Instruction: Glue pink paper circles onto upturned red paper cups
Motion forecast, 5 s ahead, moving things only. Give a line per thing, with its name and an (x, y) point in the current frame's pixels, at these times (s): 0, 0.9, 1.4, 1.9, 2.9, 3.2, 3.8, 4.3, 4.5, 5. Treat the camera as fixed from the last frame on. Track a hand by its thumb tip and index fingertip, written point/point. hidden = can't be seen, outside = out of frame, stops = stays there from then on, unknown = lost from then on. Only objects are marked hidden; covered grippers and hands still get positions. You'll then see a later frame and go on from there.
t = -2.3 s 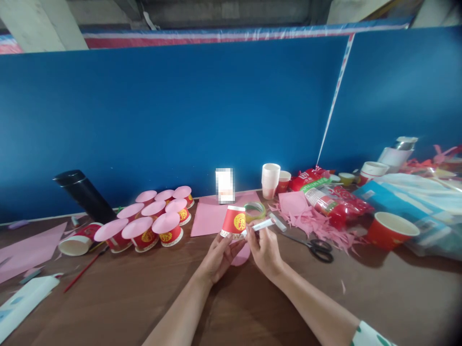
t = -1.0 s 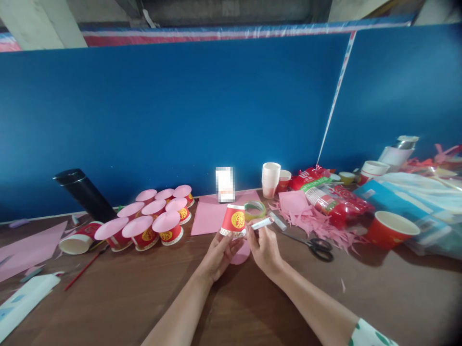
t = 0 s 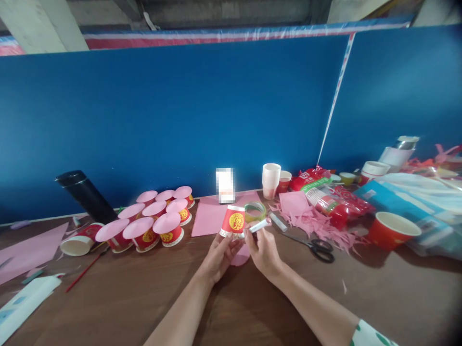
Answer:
red paper cup with gold emblem: (233, 222) (233, 222) (234, 222) (234, 222) (233, 221) (224, 218) (222, 222) (219, 224) stops
white glue pen: (258, 226) (259, 224) (260, 223) (261, 223) (272, 222) (262, 229) (245, 237) (255, 228) (257, 224) (258, 221)
left hand: (232, 234)/(234, 222) (231, 233)/(232, 221) (233, 234)/(233, 221) (233, 234)/(233, 221) (231, 233)/(236, 224) (218, 227)/(230, 225) (208, 227)/(223, 222) (204, 227)/(223, 226) stops
right hand: (248, 231)/(245, 231) (249, 230)/(246, 231) (250, 228)/(248, 229) (250, 228)/(248, 230) (260, 222)/(255, 222) (258, 224)/(253, 214) (250, 235)/(241, 221) (253, 236)/(246, 221) (255, 234)/(248, 223) (257, 232)/(251, 224)

